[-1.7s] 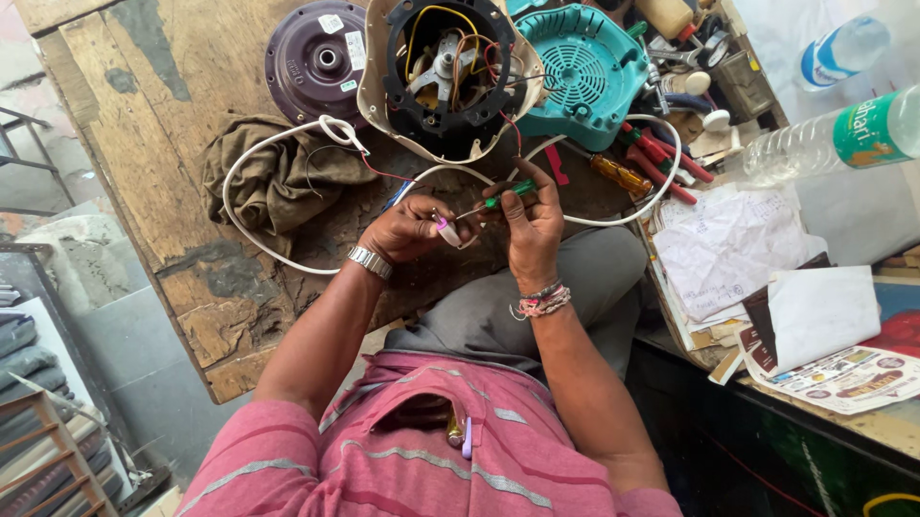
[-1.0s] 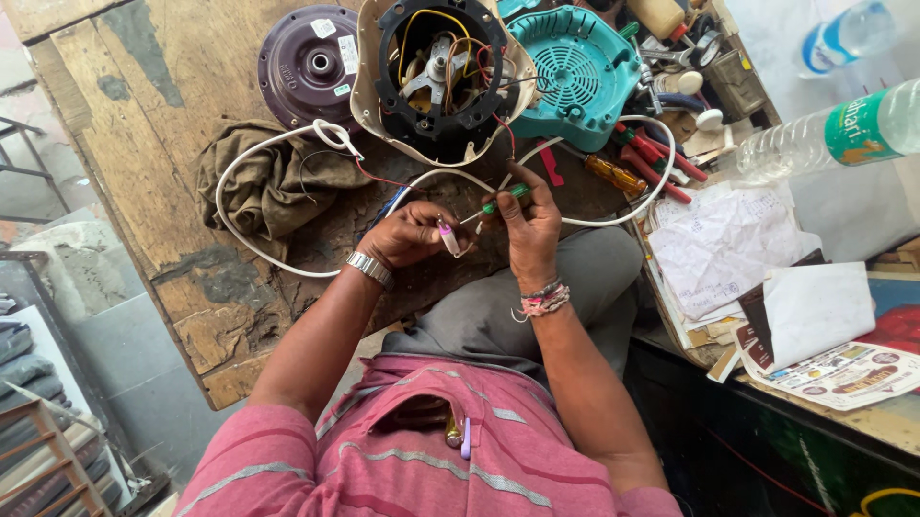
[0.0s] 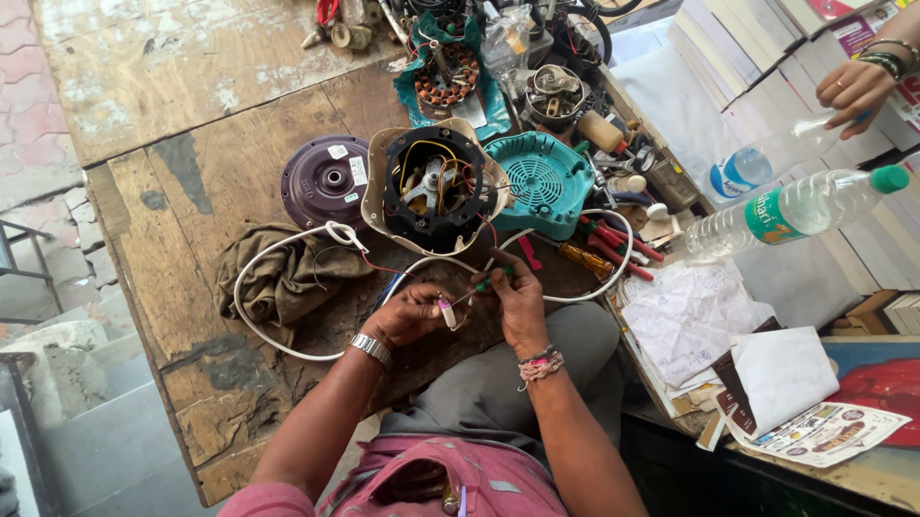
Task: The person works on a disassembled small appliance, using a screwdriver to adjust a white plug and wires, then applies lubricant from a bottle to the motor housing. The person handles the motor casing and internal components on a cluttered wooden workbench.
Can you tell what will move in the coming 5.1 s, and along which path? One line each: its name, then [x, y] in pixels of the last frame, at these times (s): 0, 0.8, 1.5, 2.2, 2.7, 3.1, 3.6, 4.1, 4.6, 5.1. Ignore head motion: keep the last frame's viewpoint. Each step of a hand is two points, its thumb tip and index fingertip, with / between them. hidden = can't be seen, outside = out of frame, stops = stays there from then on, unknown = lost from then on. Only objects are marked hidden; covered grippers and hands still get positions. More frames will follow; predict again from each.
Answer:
green-handled screwdriver: [486, 283] [492, 273] [501, 270] [536, 277] [541, 299] [544, 312] [500, 395] [510, 385] stops
white power cord with plug: [447, 312] [440, 283] [454, 285] [422, 318] [416, 320] [404, 302] [433, 286] [186, 304] [237, 219] [244, 221]
left hand: [443, 306]/[460, 295] [436, 282]/[449, 269] [452, 286]/[450, 266] [422, 318]/[415, 282] [480, 295]/[482, 278] [473, 293]/[468, 281] [426, 299]/[445, 276] [25, 2]/outside [313, 248]/[304, 214] [269, 254]/[270, 247]
right hand: [497, 266]/[490, 247] [495, 271]/[493, 251] [507, 265]/[507, 250] [520, 277]/[531, 254] [524, 291]/[533, 274] [529, 299]/[538, 284] [488, 369]/[484, 351] [503, 352]/[496, 339] [510, 363]/[500, 347] [511, 360]/[499, 347]

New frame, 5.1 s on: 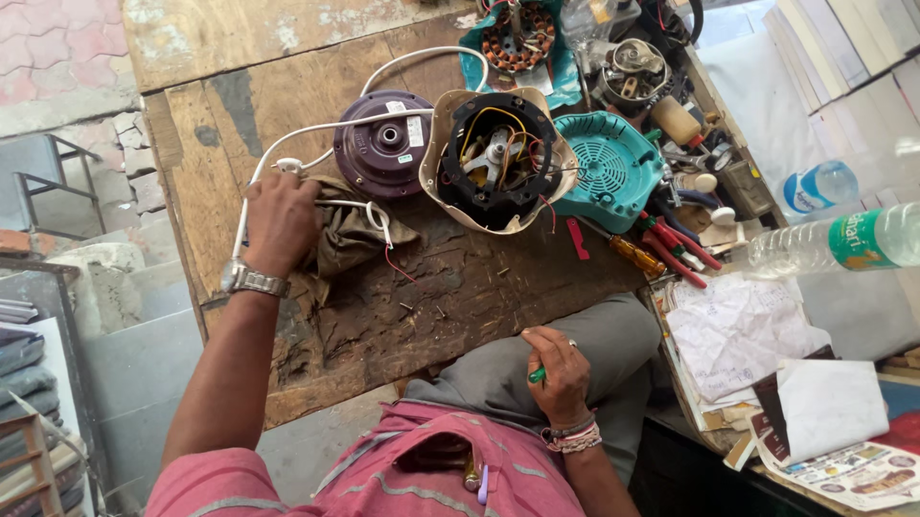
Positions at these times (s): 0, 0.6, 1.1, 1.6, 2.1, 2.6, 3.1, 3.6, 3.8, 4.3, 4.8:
green-handled screwdriver: [538, 375] [521, 371] [509, 374] [507, 373] [509, 364] [491, 276] [527, 209] [487, 265] [483, 264] [470, 275] [508, 254]
beige mixer body with motor: [496, 159] [496, 159] [496, 159] [512, 137] [520, 115] stops
left hand: [309, 204]/[310, 198] [248, 93]/[240, 119] [420, 253]/[405, 227] [448, 186]/[444, 177] [399, 184]/[404, 191] [391, 332]/[406, 310] [385, 326]/[403, 305] [398, 325]/[409, 311] [423, 327]/[427, 314] [407, 254]/[412, 248] [410, 156]/[421, 159]
right hand: [536, 346]/[527, 331] [523, 349]/[514, 331] [511, 357]/[506, 335] [508, 356]/[503, 338] [509, 344]/[506, 326] [504, 271]/[496, 268] [523, 208]/[523, 188] [486, 272]/[492, 263] [483, 274]/[491, 266] [463, 283]/[472, 279] [491, 250]/[503, 257]

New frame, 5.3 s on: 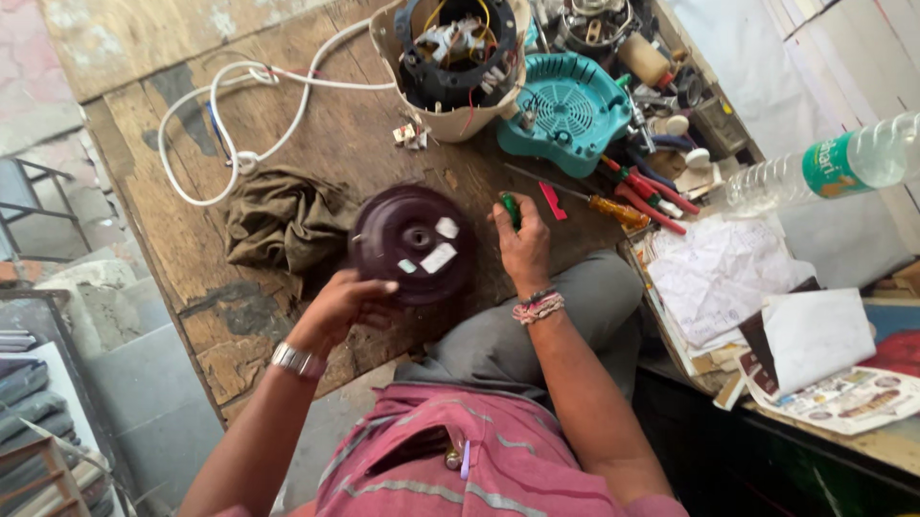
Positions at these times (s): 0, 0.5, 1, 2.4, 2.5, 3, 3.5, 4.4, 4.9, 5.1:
green-handled screwdriver: [510, 208] [542, 211] [512, 208] [521, 204] stops
purple motor cover with stickers: [414, 244] [478, 226] stops
left hand: [391, 284]/[396, 288] [434, 187]/[434, 170] [424, 203]/[427, 195] [436, 200]/[435, 184] stops
right hand: [495, 205]/[502, 197] [531, 209]/[537, 197] [505, 209]/[508, 192] [513, 205]/[517, 189] stops

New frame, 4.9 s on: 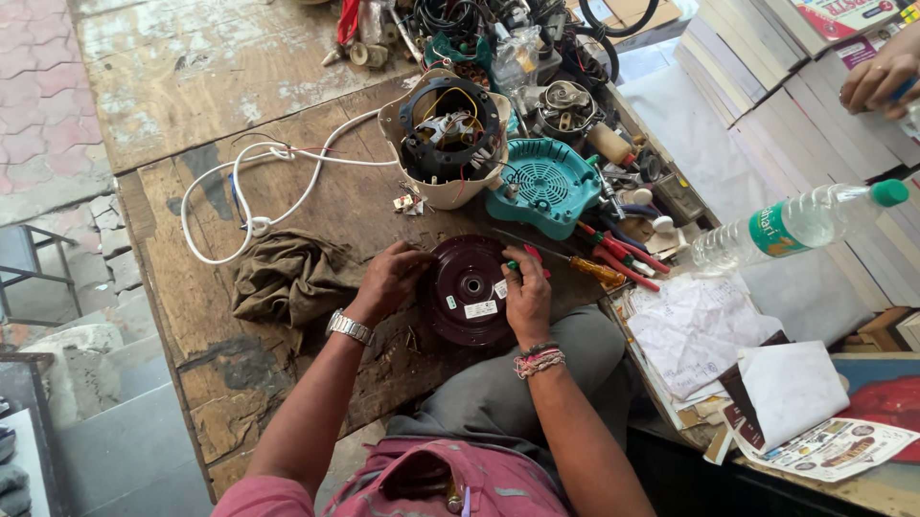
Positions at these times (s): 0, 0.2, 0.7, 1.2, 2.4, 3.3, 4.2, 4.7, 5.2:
left hand: [429, 264]/[434, 253] [431, 263]/[428, 254] [428, 263]/[424, 252] [424, 268]/[423, 260] [428, 277]/[434, 262] [427, 269]/[431, 258] [400, 179]/[398, 182] [400, 175]/[402, 173] [415, 227]/[411, 221]

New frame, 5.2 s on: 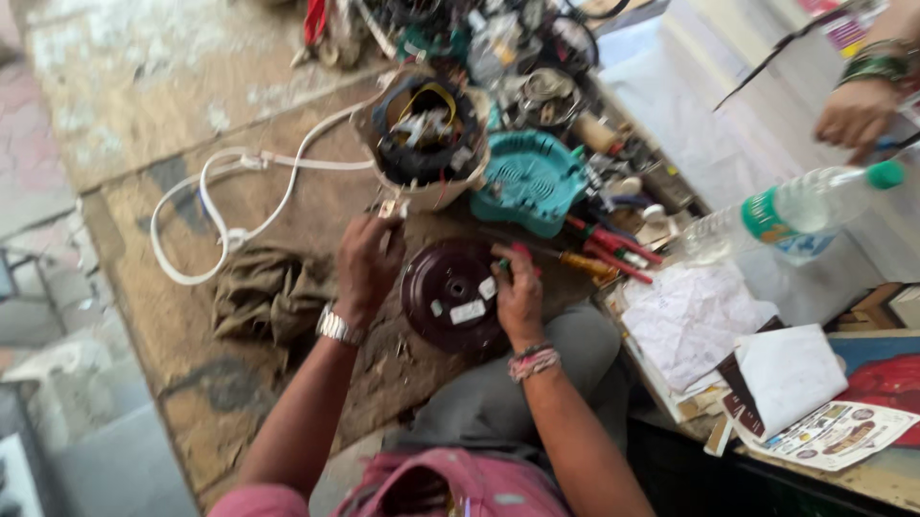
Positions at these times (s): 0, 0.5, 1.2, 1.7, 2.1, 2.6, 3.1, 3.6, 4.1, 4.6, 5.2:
green-handled screwdriver: [503, 264] [505, 265] [505, 265] [504, 265] [504, 265] [503, 265] [502, 264] [503, 264] [512, 262] [579, 265] [546, 268]
bunch of small screws: [404, 348] [404, 348] [404, 352] [376, 355] [352, 358] [344, 359] [331, 361] stops
left hand: [400, 230]/[396, 224] [364, 268]/[365, 260] [406, 354]/[404, 344] [402, 389]/[401, 370] [346, 385]/[347, 372] [411, 271]/[415, 256] [402, 272]/[403, 265] [403, 273]/[399, 267] [387, 262]/[372, 268] [353, 268]/[354, 270] [363, 266]/[362, 265]
right hand: [495, 264]/[498, 249] [503, 262]/[504, 247] [501, 262]/[502, 249] [497, 260]/[499, 246] [496, 260]/[497, 248] [489, 262]/[492, 248] [485, 264]/[489, 250] [485, 262]/[489, 249] [496, 259]/[500, 245] [582, 272]/[589, 270] [565, 290]/[571, 273]

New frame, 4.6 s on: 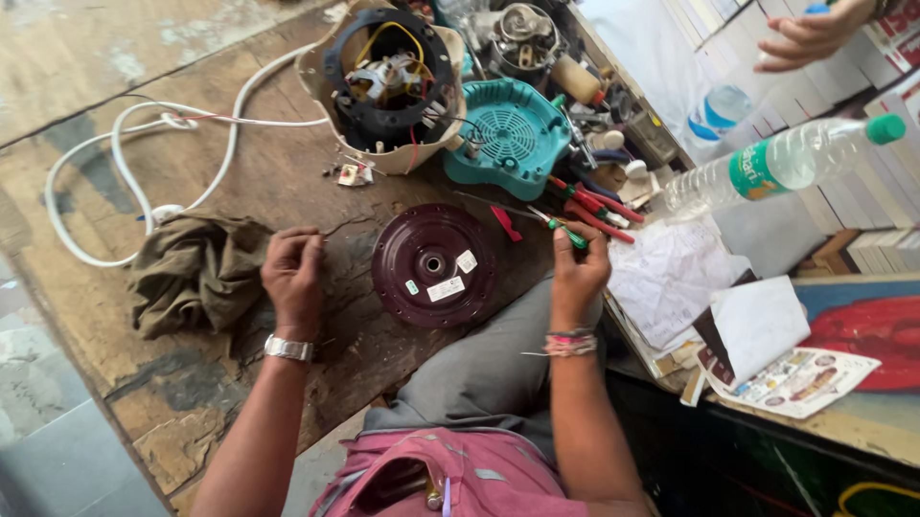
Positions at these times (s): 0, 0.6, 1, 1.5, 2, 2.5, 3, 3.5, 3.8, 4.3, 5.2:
green-handled screwdriver: [563, 231] [527, 234] [520, 235] stops
purple motor cover with stickers: [433, 264] [433, 264] [433, 264] [434, 263] [435, 261] [433, 251] [257, 254] [237, 240] stops
white cylindrical capacitor: hidden hidden hidden hidden hidden hidden [455, 257] [455, 257] [455, 257] [354, 217] [345, 213]
left hand: [316, 238]/[317, 240] [327, 236]/[326, 233] [306, 239]/[299, 214] [371, 270]/[373, 262] [357, 273]/[369, 269] [371, 257]/[360, 251] [300, 239]/[259, 242] [355, 276]/[350, 275] [450, 237]/[441, 230] [369, 205]/[360, 222] [416, 244]/[406, 251]
right hand: [559, 231]/[566, 229] [542, 249]/[548, 232] [541, 245]/[544, 232] [496, 249]/[498, 242] [500, 246]/[495, 241] [502, 254]/[499, 241] [490, 262]/[483, 253] [499, 247]/[497, 239] stops

